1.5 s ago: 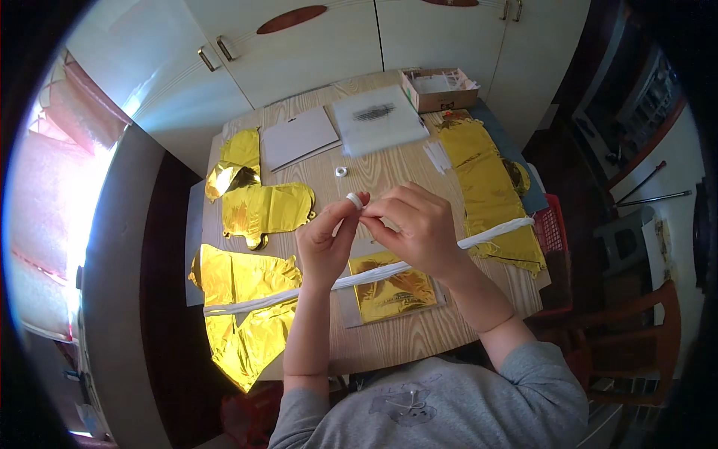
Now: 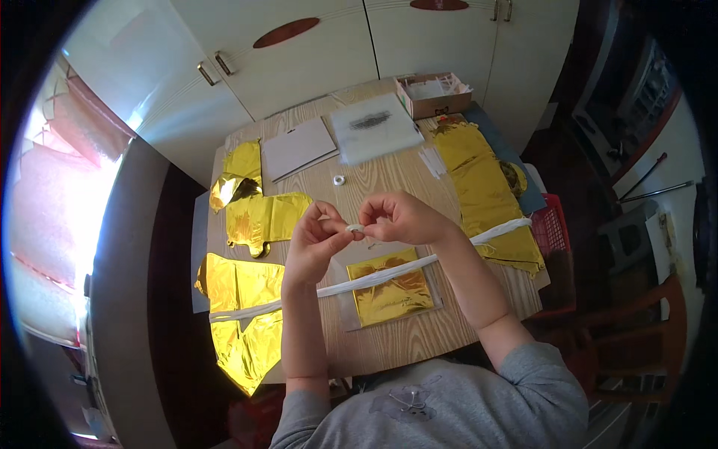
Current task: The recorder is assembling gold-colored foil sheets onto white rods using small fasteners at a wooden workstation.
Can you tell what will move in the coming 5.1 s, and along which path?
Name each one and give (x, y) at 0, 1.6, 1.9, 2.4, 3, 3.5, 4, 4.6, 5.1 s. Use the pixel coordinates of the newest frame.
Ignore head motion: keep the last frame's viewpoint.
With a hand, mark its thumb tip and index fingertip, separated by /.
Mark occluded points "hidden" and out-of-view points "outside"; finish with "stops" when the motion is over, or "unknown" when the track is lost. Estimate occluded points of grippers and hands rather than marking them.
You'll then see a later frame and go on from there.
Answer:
white ribbon coil: (355, 229) (328, 181) stops
white ribbon coil: hidden hidden hidden (355, 251) (361, 252) (357, 259) (335, 247) (344, 251) (358, 211)
left hand: (348, 232)/(334, 216) (331, 241)/(333, 235) (369, 297)/(364, 279) (372, 297)/(362, 279) (362, 226)/(365, 226) (346, 245)/(347, 244) (323, 236)/(324, 237) (313, 235)/(320, 236) (328, 229)/(327, 230)
right hand: (368, 234)/(366, 228) (371, 264)/(368, 261) (380, 267)/(378, 265) (368, 247)/(368, 244) (359, 256)/(330, 220) (343, 279)/(321, 261) (357, 263)/(346, 251) (360, 224)/(363, 238) (375, 199)/(372, 214)

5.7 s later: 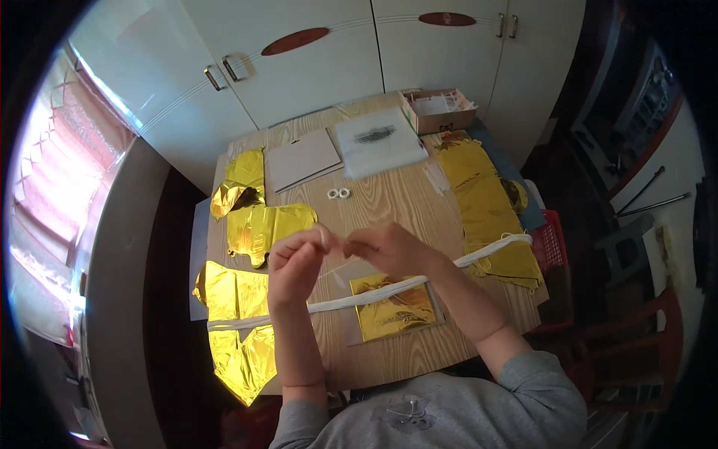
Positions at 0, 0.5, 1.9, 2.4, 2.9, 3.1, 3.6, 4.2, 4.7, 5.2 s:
white ribbon coil: (326, 236) (353, 244) (335, 232) (356, 250) (353, 253) (332, 227) (349, 227) (352, 239) (347, 223) (353, 239)
left hand: (325, 242)/(334, 246) (335, 239)/(337, 238) (335, 248)/(346, 243) (346, 249)/(357, 239) (347, 258)/(358, 254) (336, 242)/(346, 228) (349, 245)/(357, 234) (345, 246)/(352, 237) (349, 240)/(354, 218) (353, 251)/(361, 240)
right hand: (353, 250)/(355, 250) (364, 260)/(365, 264) (361, 243)/(364, 241) (368, 239)/(368, 236) (370, 228)/(374, 223) (357, 257)/(360, 251) (360, 249)/(361, 243) (363, 250)/(366, 246) (360, 245)/(366, 242) (362, 235)/(363, 230)

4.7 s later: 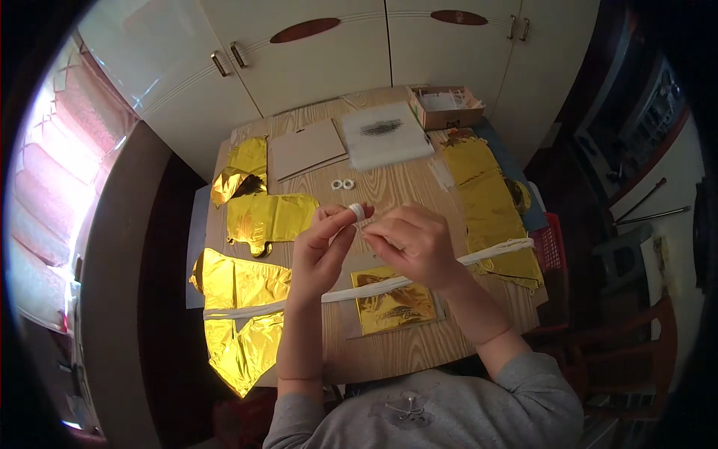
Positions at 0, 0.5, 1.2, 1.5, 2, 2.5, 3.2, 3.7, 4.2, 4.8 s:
white ribbon coil: (357, 212) (362, 229) (368, 216) (369, 228) (372, 239) (380, 238) (345, 202) (330, 187) stops
left hand: (355, 230)/(362, 208) (359, 241)/(368, 231) (368, 231)/(368, 217) (369, 237)/(372, 234) (373, 246)/(369, 242) (377, 244)/(374, 236) (327, 194)/(325, 193) (326, 195)/(321, 192) (363, 298)/(360, 285) (375, 314)/(364, 293)
right hand: (367, 235)/(374, 232) (369, 225)/(370, 221) (370, 226)/(379, 211) (377, 235)/(370, 222) (378, 242)/(380, 235) (385, 241)/(386, 234) (387, 221)/(389, 208) (385, 238)/(380, 231) (377, 278)/(370, 274) (374, 281)/(372, 277)

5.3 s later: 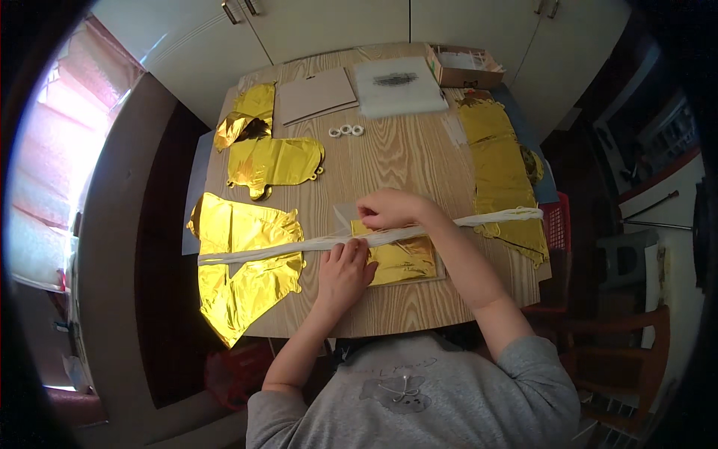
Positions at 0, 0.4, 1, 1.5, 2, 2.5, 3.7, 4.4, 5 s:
white ribbon coil: (350, 228) (346, 196) (363, 204) (380, 212) (336, 216) (343, 141) (338, 186) (344, 172) (347, 163)
left hand: (373, 265)/(363, 242) (354, 230)/(346, 216) (374, 184)/(374, 178) (369, 197)/(369, 191) (309, 154)/(313, 134) (334, 159)/(343, 160) (326, 185)/(339, 187) (347, 187)/(360, 181) (352, 184)/(359, 179)
right hand: (367, 223)/(366, 217) (366, 192)/(362, 185) (361, 214)/(342, 190) (353, 223)/(339, 211) (364, 190)/(368, 204) (373, 188)/(369, 187) (370, 180)/(371, 183) (374, 195)/(374, 197) (370, 182)/(375, 179)

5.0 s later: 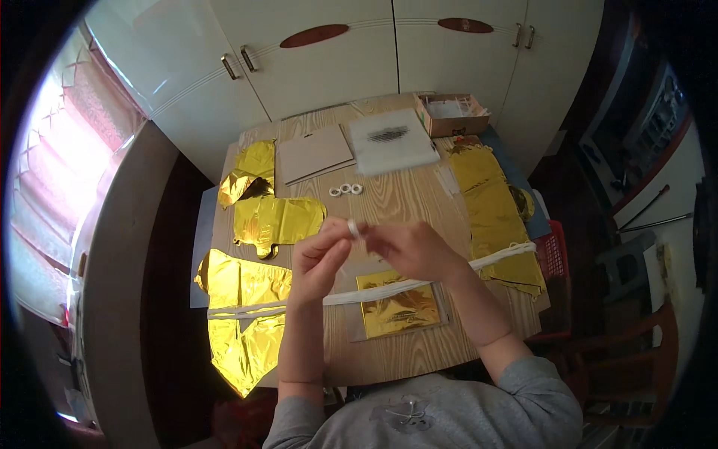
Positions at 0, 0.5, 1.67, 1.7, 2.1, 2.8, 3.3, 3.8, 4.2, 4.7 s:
white ribbon coil: (353, 229) (368, 245) (354, 223) (354, 221) (362, 236) (356, 220) (333, 226) (349, 222) (382, 246) (377, 241)
left hand: (359, 248)/(365, 244) (353, 248)/(363, 238) (353, 240)/(362, 219) (354, 240)/(363, 220) (359, 253)/(370, 238) (356, 240)/(363, 215) (325, 240)/(336, 217) (342, 238)/(353, 212) (380, 262)/(387, 249) (378, 251)/(362, 235)
right hand: (375, 244)/(378, 241) (376, 244)/(379, 241) (372, 253)/(374, 246) (374, 253)/(376, 246) (374, 241)/(374, 237) (371, 238)/(371, 234) (382, 229)/(377, 215) (384, 233)/(377, 217) (390, 251)/(379, 238) (386, 239)/(383, 231)

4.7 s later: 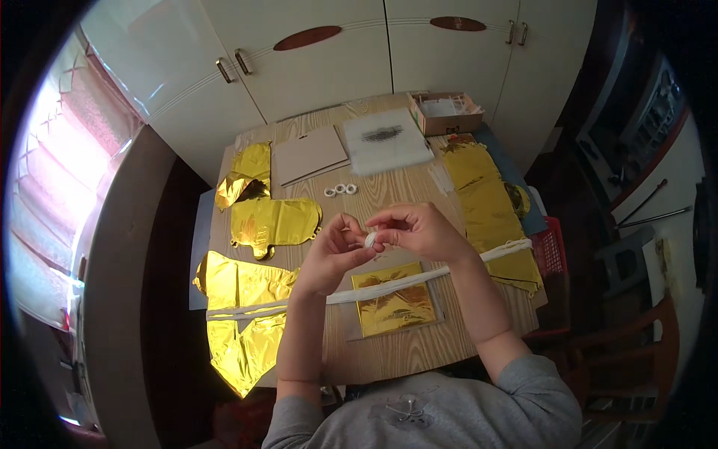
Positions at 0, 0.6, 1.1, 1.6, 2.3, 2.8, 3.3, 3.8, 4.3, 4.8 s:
white ribbon coil: (370, 240) (360, 223) hidden hidden hidden (339, 196) stops
white ribbon strand: hidden hidden hidden hidden hidden hidden hidden (359, 289) (353, 268) (364, 275)
left hand: (370, 249)/(355, 234) (360, 226)/(343, 219) (337, 203)/(334, 203) (339, 206)/(342, 203) (336, 200)/(333, 198) (342, 257)/(343, 251) (375, 314)/(365, 293) (375, 314)/(364, 293) (353, 278)/(348, 274) (376, 244)/(379, 247)
right hand: (377, 237)/(374, 230) (374, 217)/(369, 213) (393, 202)/(387, 187) (396, 202)/(389, 186) (398, 201)/(392, 190) (375, 273)/(371, 270) (364, 284)/(365, 280) (362, 281)/(364, 275) (361, 271)/(357, 263) (362, 278)/(344, 265)

